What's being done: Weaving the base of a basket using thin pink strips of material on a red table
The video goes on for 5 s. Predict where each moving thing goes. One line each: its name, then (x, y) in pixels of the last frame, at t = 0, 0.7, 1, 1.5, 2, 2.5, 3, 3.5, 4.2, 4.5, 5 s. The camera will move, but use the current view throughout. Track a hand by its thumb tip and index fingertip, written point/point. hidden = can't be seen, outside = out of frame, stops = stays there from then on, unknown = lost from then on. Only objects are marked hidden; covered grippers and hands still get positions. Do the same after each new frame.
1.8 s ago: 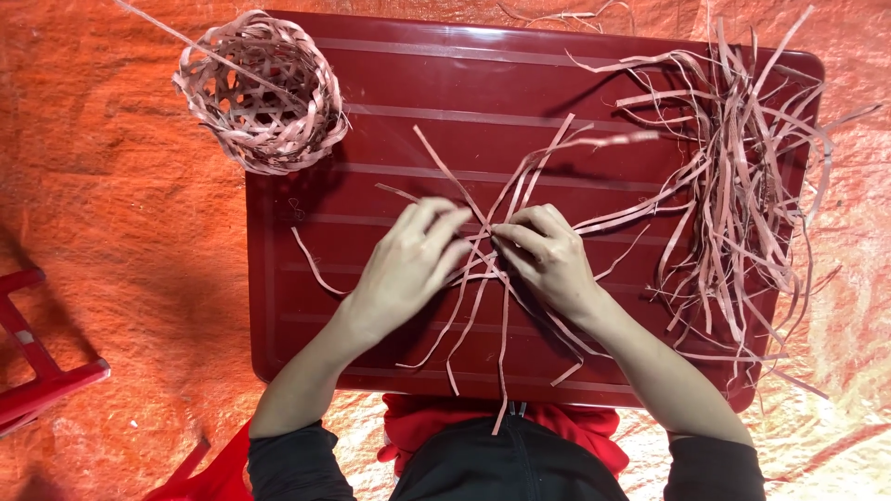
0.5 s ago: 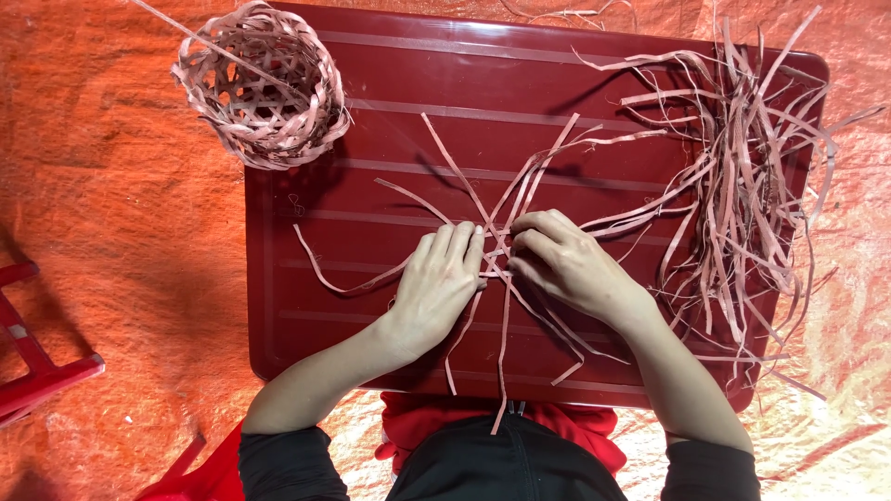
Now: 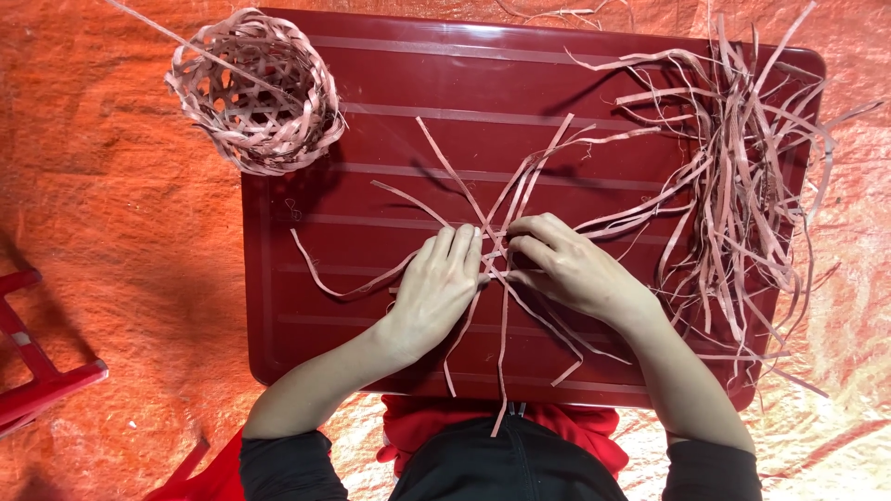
left hand: (484, 282)/(476, 234) (483, 276)/(475, 237) (475, 265)/(473, 223) (473, 264)/(471, 222) (464, 264)/(480, 229) (464, 257)/(476, 240) (466, 258)/(467, 229) (462, 252)/(470, 231) (465, 264)/(471, 228) (446, 270)/(471, 226) (469, 267)/(472, 227)
right hand: (512, 272)/(510, 249) (517, 276)/(513, 248) (500, 267)/(505, 243) (501, 260)/(504, 243) (500, 260)/(504, 240) (497, 260)/(501, 240) (501, 263)/(491, 228) (500, 263)/(489, 236) (500, 271)/(484, 239) (501, 271)/(483, 241) (499, 265)/(488, 231)

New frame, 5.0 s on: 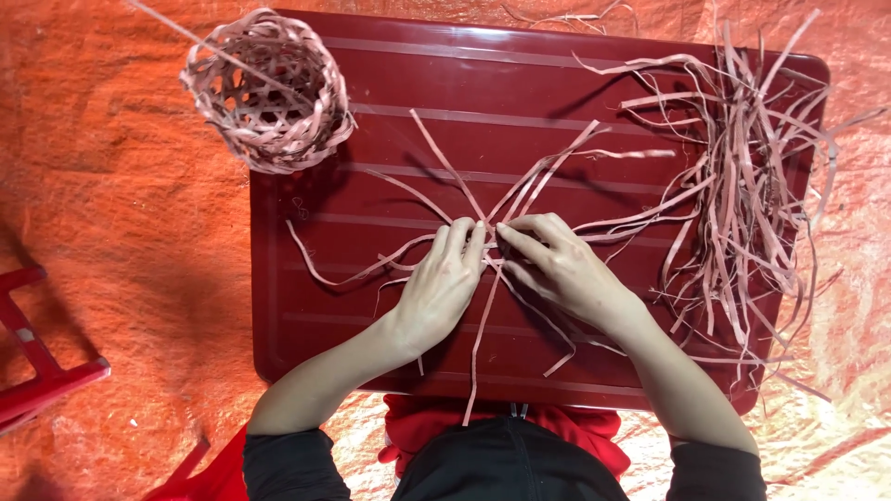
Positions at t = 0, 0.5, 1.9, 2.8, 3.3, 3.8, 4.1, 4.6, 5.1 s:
left hand: (477, 265)/(481, 226) (472, 257)/(483, 224) (480, 273)/(488, 237) (478, 264)/(490, 234) (479, 263)/(493, 234) (478, 265)/(493, 233) (484, 262)/(493, 234) (485, 258)/(484, 254) (471, 252)/(479, 235)
right hand: (507, 263)/(497, 230) (511, 262)/(499, 232) (519, 241)/(525, 239) (518, 237)/(524, 238) (514, 236)/(518, 239) (513, 240)/(516, 239) (507, 263)/(501, 243) (503, 260)/(504, 246) (509, 264)/(493, 236)

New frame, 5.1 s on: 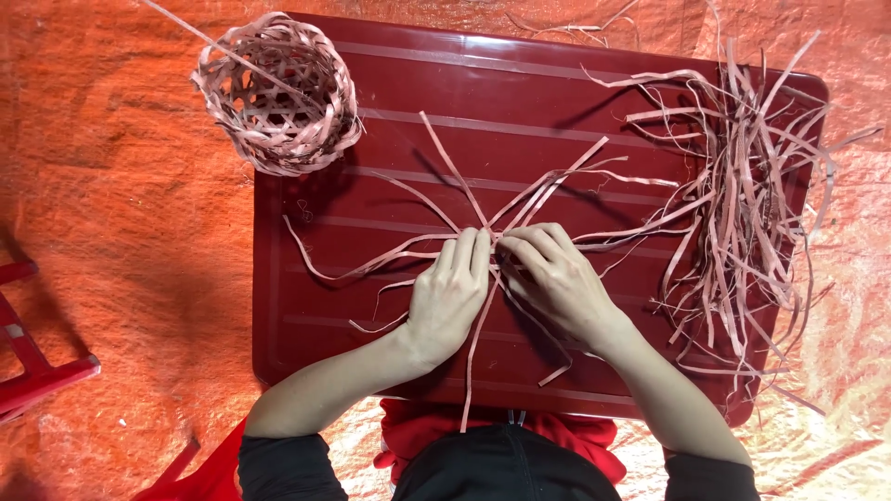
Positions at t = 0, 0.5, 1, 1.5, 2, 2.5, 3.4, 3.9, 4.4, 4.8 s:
woven basket base of pink strips: (493, 252) (493, 252) (490, 251) (490, 253) (491, 253) (489, 253) (489, 251) (492, 248) (490, 248) (494, 292)
left hand: (474, 258)/(482, 241) (470, 261)/(478, 236) (463, 260)/(474, 235) (475, 250)/(480, 234) (462, 254)/(468, 232) (458, 249)/(470, 242) (466, 243)/(478, 240) (431, 257)/(467, 223) (449, 240)/(453, 230) (447, 309)/(452, 282)
right hand: (512, 271)/(497, 243) (506, 268)/(500, 239) (506, 268)/(494, 237) (509, 270)/(491, 240) (497, 273)/(495, 240) (497, 271)/(498, 245) (501, 269)/(497, 243) (534, 278)/(544, 265) (539, 288)/(550, 292) (572, 331)/(576, 313)

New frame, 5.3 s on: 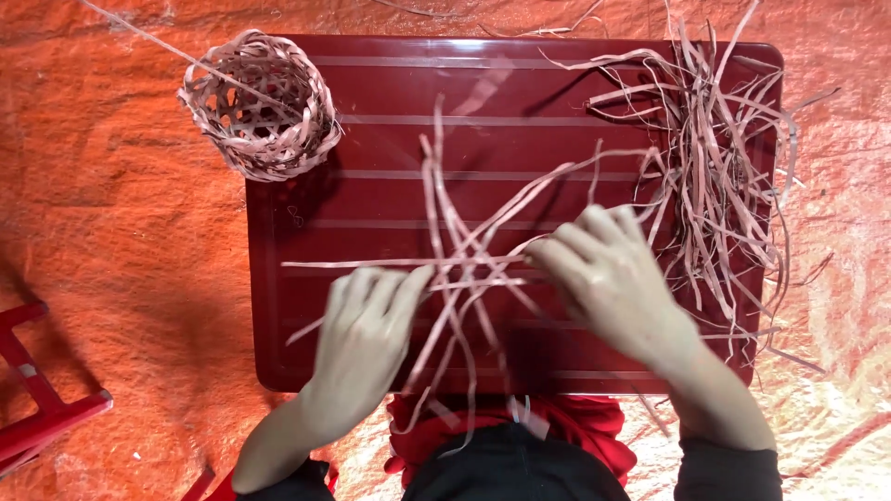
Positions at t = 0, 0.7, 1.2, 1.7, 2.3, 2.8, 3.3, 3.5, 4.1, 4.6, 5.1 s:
woven basket base of pink strips: (465, 271) (482, 245) (488, 241) stops
left hand: (404, 305)/(426, 265) (441, 272)/(455, 259) (451, 270)/(464, 250) (456, 260)/(479, 230) (463, 254)/(479, 234) (458, 250)/(480, 229) (470, 252)/(483, 236) (468, 257)/(480, 241) (470, 256)/(483, 240) (470, 245)/(480, 233) (469, 243)/(481, 230)
right hand: (550, 262)/(533, 245) (541, 220)/(545, 225) (528, 247)/(516, 234) (516, 238)/(510, 229) (524, 238)/(514, 227) (524, 241)/(513, 230) (519, 240)/(512, 228) stops

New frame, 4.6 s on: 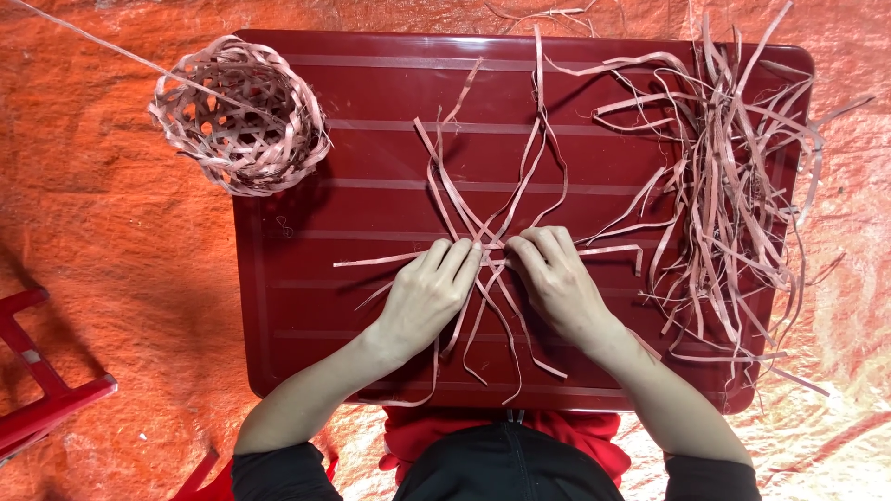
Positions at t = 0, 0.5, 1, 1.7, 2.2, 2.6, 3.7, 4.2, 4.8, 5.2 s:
right hand: (514, 256)/(510, 244) (513, 259)/(506, 245) (517, 256)/(506, 243) (520, 261)/(492, 248) stops

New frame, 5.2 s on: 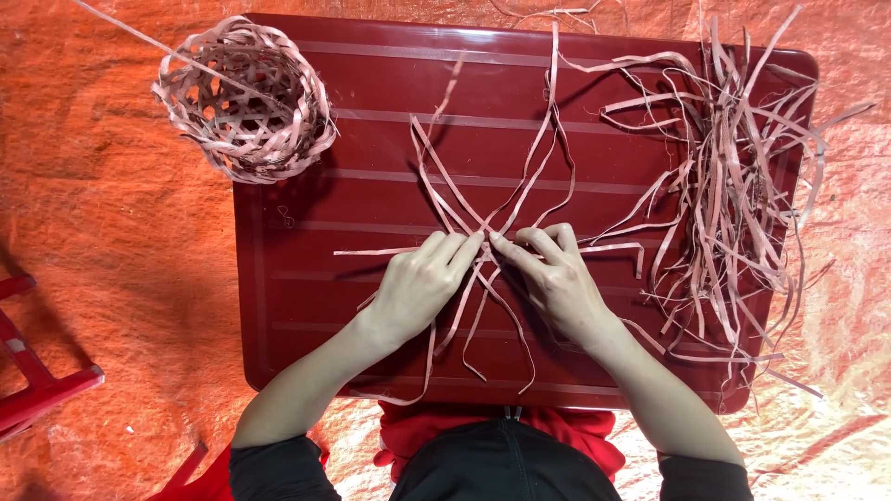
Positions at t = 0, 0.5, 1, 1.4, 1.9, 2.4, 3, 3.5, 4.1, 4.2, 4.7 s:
left hand: (460, 253)/(477, 234) (460, 256)/(481, 241) (461, 256)/(482, 243) (459, 257)/(480, 225) (447, 259)/(480, 231) (475, 247)/(493, 213) (479, 242)/(501, 223) (468, 244)/(478, 248) (463, 251)/(473, 254) (463, 251)/(473, 254) (465, 243)/(474, 241)
right hand: (507, 265)/(495, 243) (508, 263)/(496, 241) (508, 262)/(495, 241) (522, 253)/(515, 217) (507, 260)/(504, 228) (513, 261)/(497, 233) (506, 261)/(496, 239) (502, 233)/(486, 208) (474, 224)/(471, 212) (469, 225)/(474, 216) (482, 228)/(478, 208)

